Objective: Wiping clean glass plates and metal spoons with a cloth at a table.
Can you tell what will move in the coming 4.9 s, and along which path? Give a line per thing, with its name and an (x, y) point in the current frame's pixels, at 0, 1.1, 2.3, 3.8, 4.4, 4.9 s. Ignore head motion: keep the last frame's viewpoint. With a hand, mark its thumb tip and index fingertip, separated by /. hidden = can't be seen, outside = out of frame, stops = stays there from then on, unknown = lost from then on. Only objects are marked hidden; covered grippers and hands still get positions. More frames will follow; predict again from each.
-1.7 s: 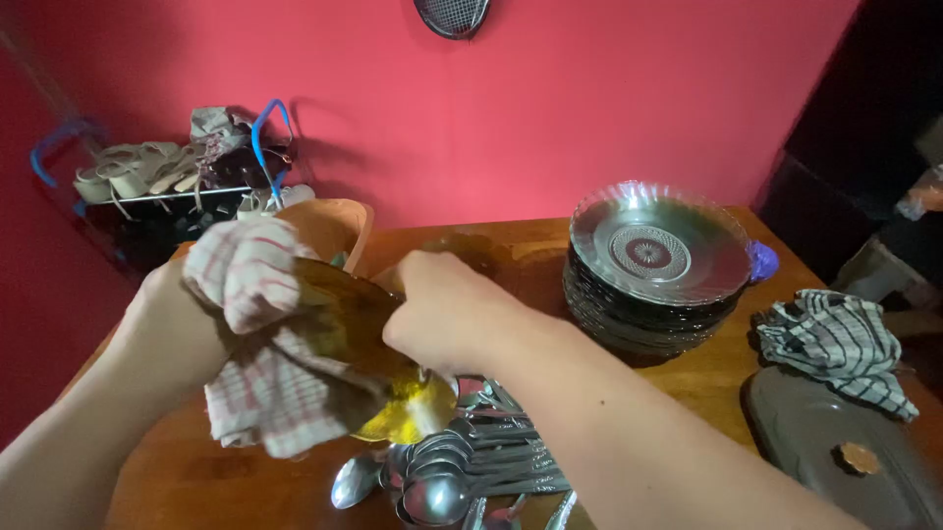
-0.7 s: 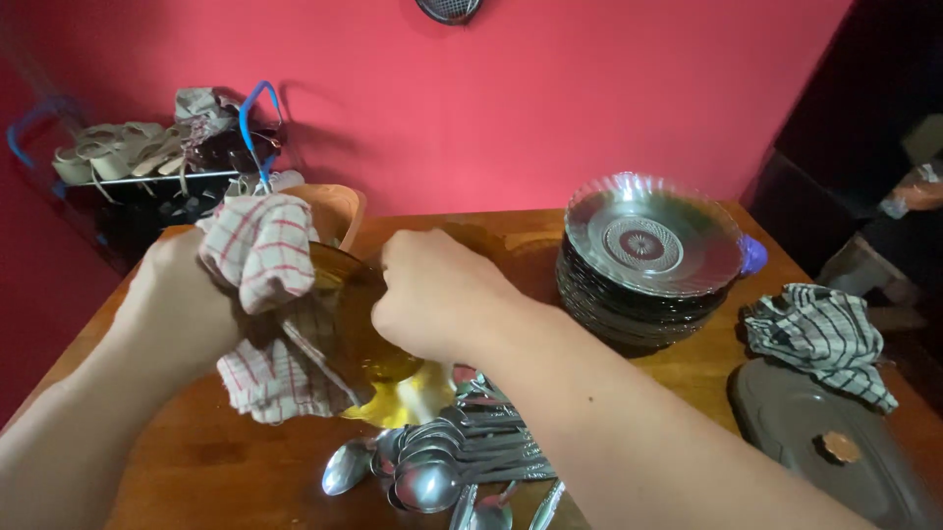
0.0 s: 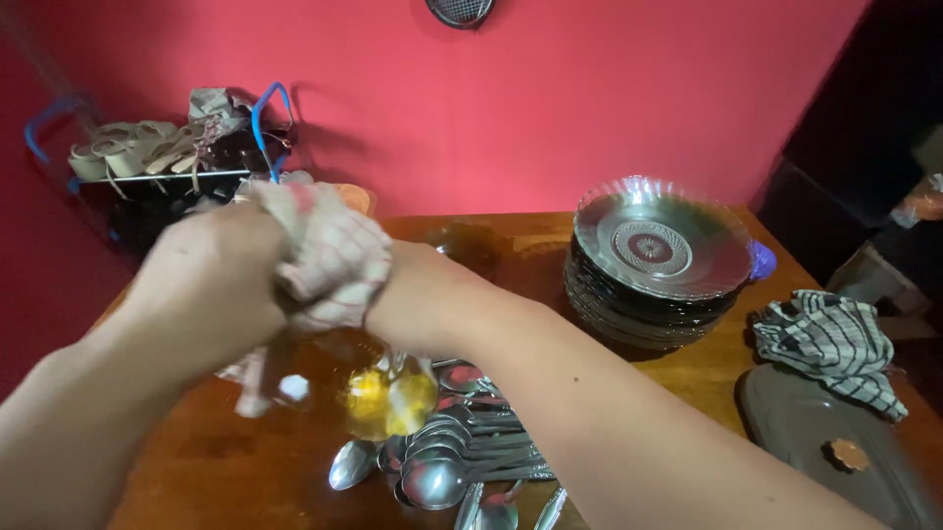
white dish cloth with red checks: (321, 265) (344, 263) (266, 308) (391, 357) (395, 373) (425, 313)
amber glass plate: (354, 361) (381, 364) (358, 305) (417, 275) (447, 280) (461, 252)
left hand: (276, 288)/(278, 272) (314, 276)/(318, 248) (264, 241)/(274, 210) (414, 352)/(388, 383) (395, 318)/(392, 310) (415, 276)/(405, 270)
right hand: (338, 314)/(349, 290) (381, 295)/(378, 270) (381, 286)/(360, 249) (487, 229)/(447, 275) (527, 255)/(511, 271) (495, 273)/(510, 261)

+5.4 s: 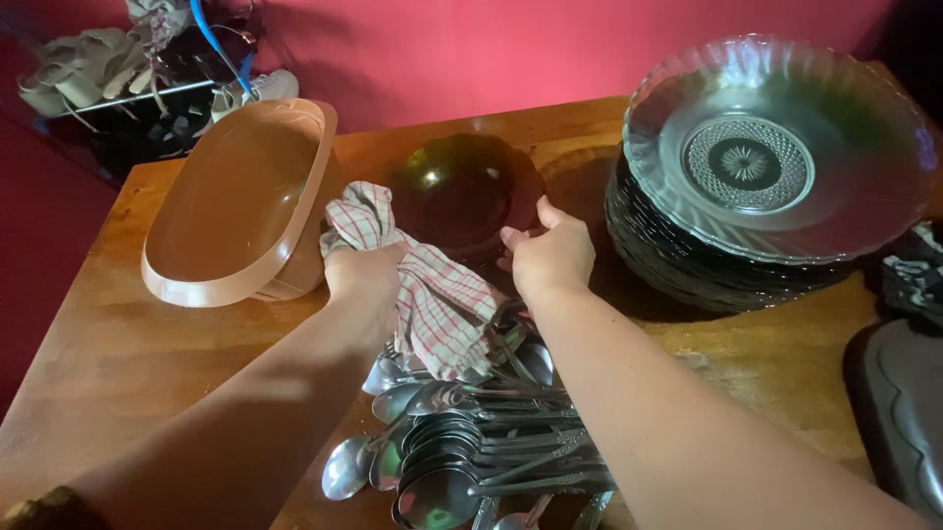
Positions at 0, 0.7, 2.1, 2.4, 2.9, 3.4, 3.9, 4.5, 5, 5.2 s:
white dish cloth with red checks: (420, 287) (408, 356) (671, 284) (682, 288) (225, 311) (206, 448) (153, 397) (218, 407) (142, 375) (205, 406)
clear fluted glass plate: (762, 150) (762, 150) (750, 158) (750, 147) (473, 182) (342, 274) (319, 311) (357, 366) (308, 273) (349, 390)
left hand: (402, 242)/(385, 258) (401, 282)/(404, 288) (715, 218)/(640, 225) (705, 219)/(661, 222) outside/(244, 83) (198, 452)/(231, 421) (124, 289)/(138, 243) (201, 327)/(175, 298) (101, 258)/(86, 199) (192, 334)/(162, 258)
right hand: (507, 236)/(541, 194) (496, 269)/(507, 231) (903, 237)/outside outside (619, 139)/(600, 100) (366, 221)/(322, 218) (290, 341)/(260, 232) (252, 440)/(268, 373) (333, 437)/(237, 266) (232, 441)/(202, 359)

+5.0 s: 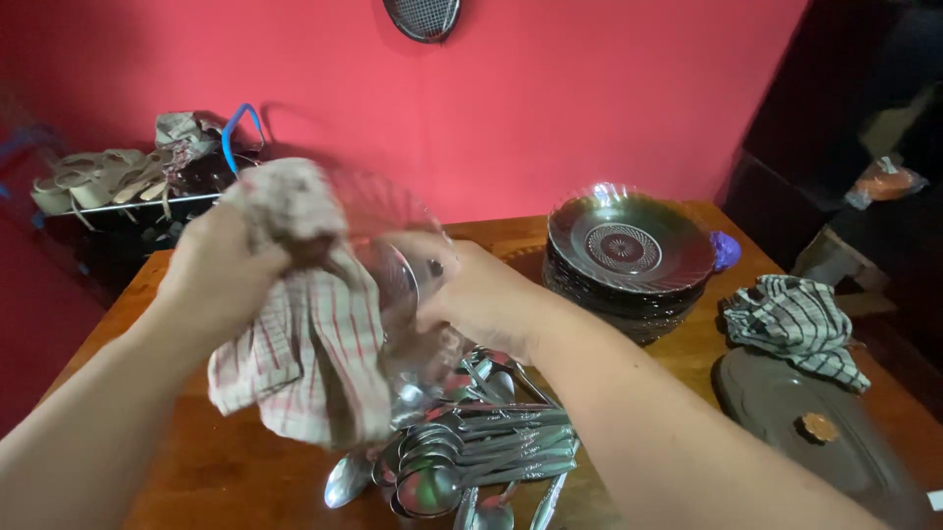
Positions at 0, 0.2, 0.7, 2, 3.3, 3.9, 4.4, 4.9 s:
white dish cloth with red checks: (302, 317) (352, 321) (339, 355) (321, 324) (326, 337) (311, 322) (316, 348) (306, 324)
clear fluted glass plate: (368, 291) (390, 369) (415, 373) (402, 325) (408, 326) (382, 354) (398, 342) (365, 280)
left hand: (307, 244)/(300, 219) (354, 280)/(352, 239) (330, 316)/(323, 263) (325, 275)/(344, 240) (313, 283)/(311, 253) (335, 303)/(347, 266) (305, 291)/(298, 280) (278, 257)/(290, 215)
right hand: (428, 327)/(379, 249) (384, 320)/(355, 295) (424, 340)/(392, 321) (424, 300)/(413, 269) (435, 296)/(411, 260) (418, 325)/(404, 309) (430, 316)/(404, 294) (419, 327)/(400, 254)

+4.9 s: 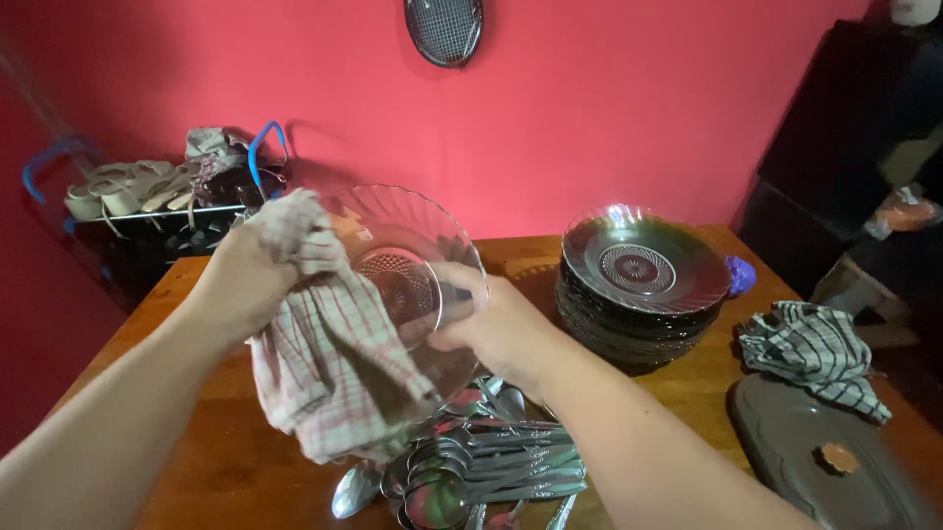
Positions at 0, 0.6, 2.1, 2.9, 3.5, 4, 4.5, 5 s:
white dish cloth with red checks: (327, 336) (346, 339) (319, 299) (325, 289) (337, 319) (313, 299) (341, 317) (309, 322)
clear fluted glass plate: (386, 294) (424, 336) (370, 258) (396, 297) (410, 328) (365, 262) (406, 358) (354, 283)
left hand: (304, 269)/(318, 230) (352, 286)/(366, 257) (297, 227)/(310, 196) (313, 235)/(335, 210) (322, 274)/(335, 249) (282, 245)/(301, 222) (344, 287)/(348, 259) (272, 273)/(276, 270)
right hand: (437, 342)/(420, 271) (472, 323)/(431, 278) (424, 291)/(389, 227) (409, 266)/(390, 232) (446, 297)/(409, 277) (423, 292)/(392, 250) (427, 322)/(416, 317) (472, 271)/(440, 217)

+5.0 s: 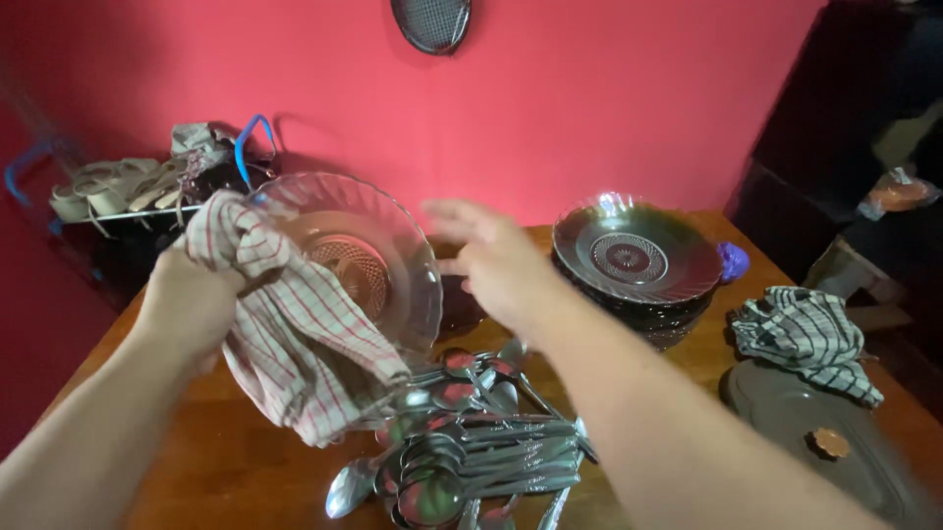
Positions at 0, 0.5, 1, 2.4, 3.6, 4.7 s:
white dish cloth with red checks: (295, 321) (292, 334) (320, 354) (304, 309) (336, 334) (353, 321)
clear fluted glass plate: (339, 280) (381, 364) (382, 320) (363, 270) (391, 366) (424, 255)
left hand: (253, 272)/(257, 269) (298, 277)/(303, 251) (293, 301)/(292, 261) (271, 232)/(277, 213) (349, 269)/(375, 242) (347, 349)/(366, 331)
right hand: (457, 264)/(422, 210) (400, 324)/(368, 262) (415, 292)/(392, 264) (418, 318)/(388, 257) (428, 346)/(379, 315) (514, 174)/(441, 207)

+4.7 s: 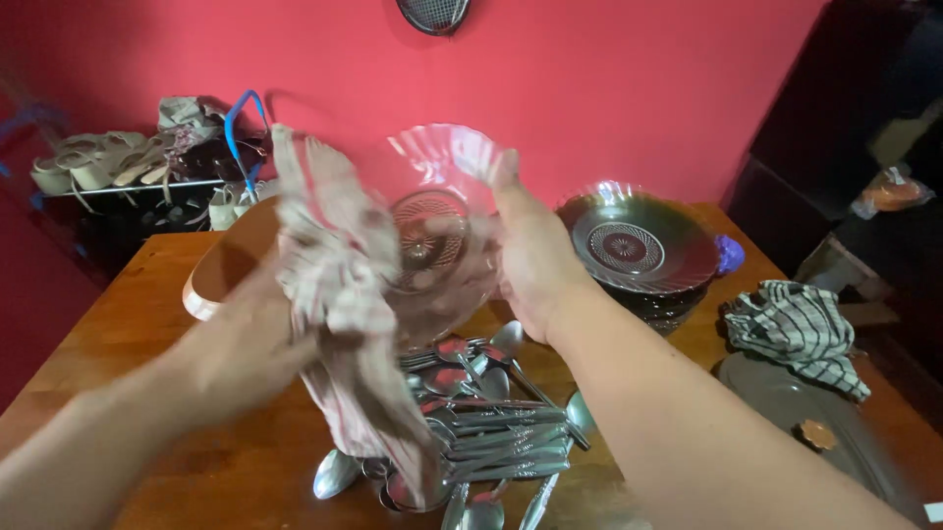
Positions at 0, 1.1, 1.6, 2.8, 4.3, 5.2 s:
white dish cloth with red checks: (346, 302) (289, 293) (293, 298) (278, 313) (256, 336) (260, 319)
clear fluted glass plate: (421, 236) (358, 274) (369, 282) (382, 269) (381, 355) (376, 348)
left hand: (340, 330)/(360, 313) (304, 217)/(310, 205) (311, 239)/(308, 205) (288, 261)/(291, 230) (293, 259)/(327, 203) (304, 263)/(328, 218)
right hand: (518, 154)/(440, 188) (403, 297)/(345, 224) (420, 288)/(377, 222) (462, 196)/(419, 248) (369, 193)/(393, 244) (357, 195)/(383, 254)

